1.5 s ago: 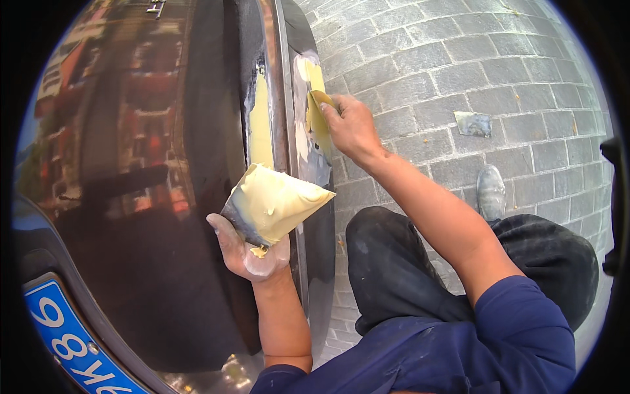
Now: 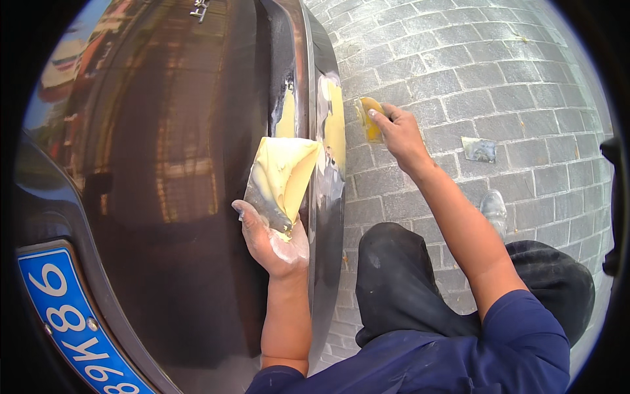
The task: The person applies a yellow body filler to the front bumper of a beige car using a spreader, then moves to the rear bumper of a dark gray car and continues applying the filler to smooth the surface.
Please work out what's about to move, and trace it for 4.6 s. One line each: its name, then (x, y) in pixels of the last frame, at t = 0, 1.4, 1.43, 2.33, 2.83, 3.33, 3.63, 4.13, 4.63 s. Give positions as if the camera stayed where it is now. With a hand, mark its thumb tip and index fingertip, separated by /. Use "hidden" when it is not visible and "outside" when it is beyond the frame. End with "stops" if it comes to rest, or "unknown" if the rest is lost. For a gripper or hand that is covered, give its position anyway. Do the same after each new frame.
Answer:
yellow plastic spreader: (371, 118) (348, 96) (348, 95) (343, 86) (334, 97) (331, 83) (331, 99) (344, 81) (350, 89)
right hand: (371, 112)/(365, 114) (347, 87)/(346, 93) (345, 87)/(346, 94) (344, 88)/(343, 86) (339, 100)/(332, 92) (333, 92)/(326, 77) (340, 110)/(327, 96) (347, 86)/(342, 78) (354, 92)/(346, 84)

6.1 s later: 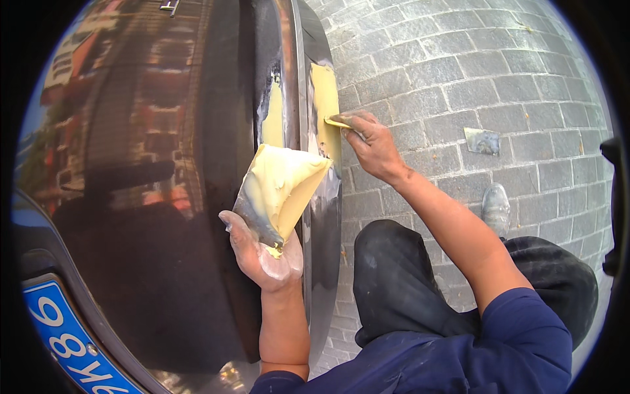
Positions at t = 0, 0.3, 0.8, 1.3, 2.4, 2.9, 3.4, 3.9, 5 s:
metal putty plate with yellow filler: (280, 192) (274, 194) (264, 195) (263, 192) (272, 186) (265, 182) (258, 184) (256, 186) (256, 189)
yellow plastic spreader: (338, 122) (347, 176) (330, 159) (318, 185) (316, 190) (336, 185) (327, 151) (323, 179) (327, 134)
left hand: (220, 224)/(242, 183) (215, 225)/(238, 184) (210, 224)/(235, 180) (208, 221)/(234, 177) (224, 218)/(248, 173) (247, 222)/(224, 189) (226, 229)/(213, 192) (214, 228)/(219, 190) (209, 231)/(221, 185)
right hand: (347, 132)/(335, 119) (356, 179)/(343, 168) (331, 151)/(325, 149) (321, 198)/(318, 182) (342, 204)/(318, 182) (347, 199)/(334, 185) (327, 140)/(324, 136) (332, 185)/(320, 168) (335, 149)/(328, 135)

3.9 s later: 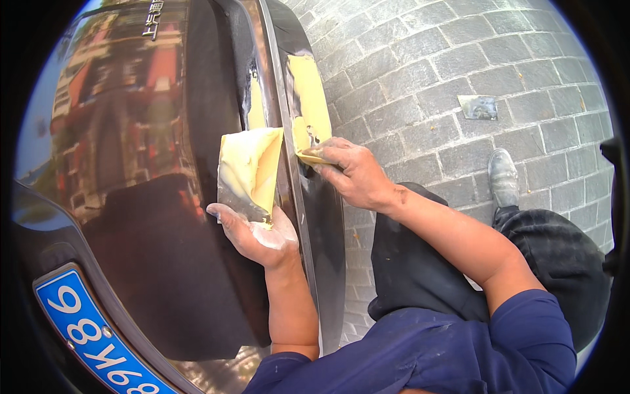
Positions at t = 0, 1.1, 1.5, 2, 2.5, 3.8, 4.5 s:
yellow plastic spreader: (313, 159) (312, 116) (308, 163) (305, 116) (315, 179) (318, 151) (321, 141)
right hand: (323, 163)/(309, 149) (322, 129)/(313, 117) (318, 170)/(305, 151) (313, 125)/(305, 112) (330, 176)/(316, 164) (324, 158)/(315, 144) (316, 129)/(310, 128)

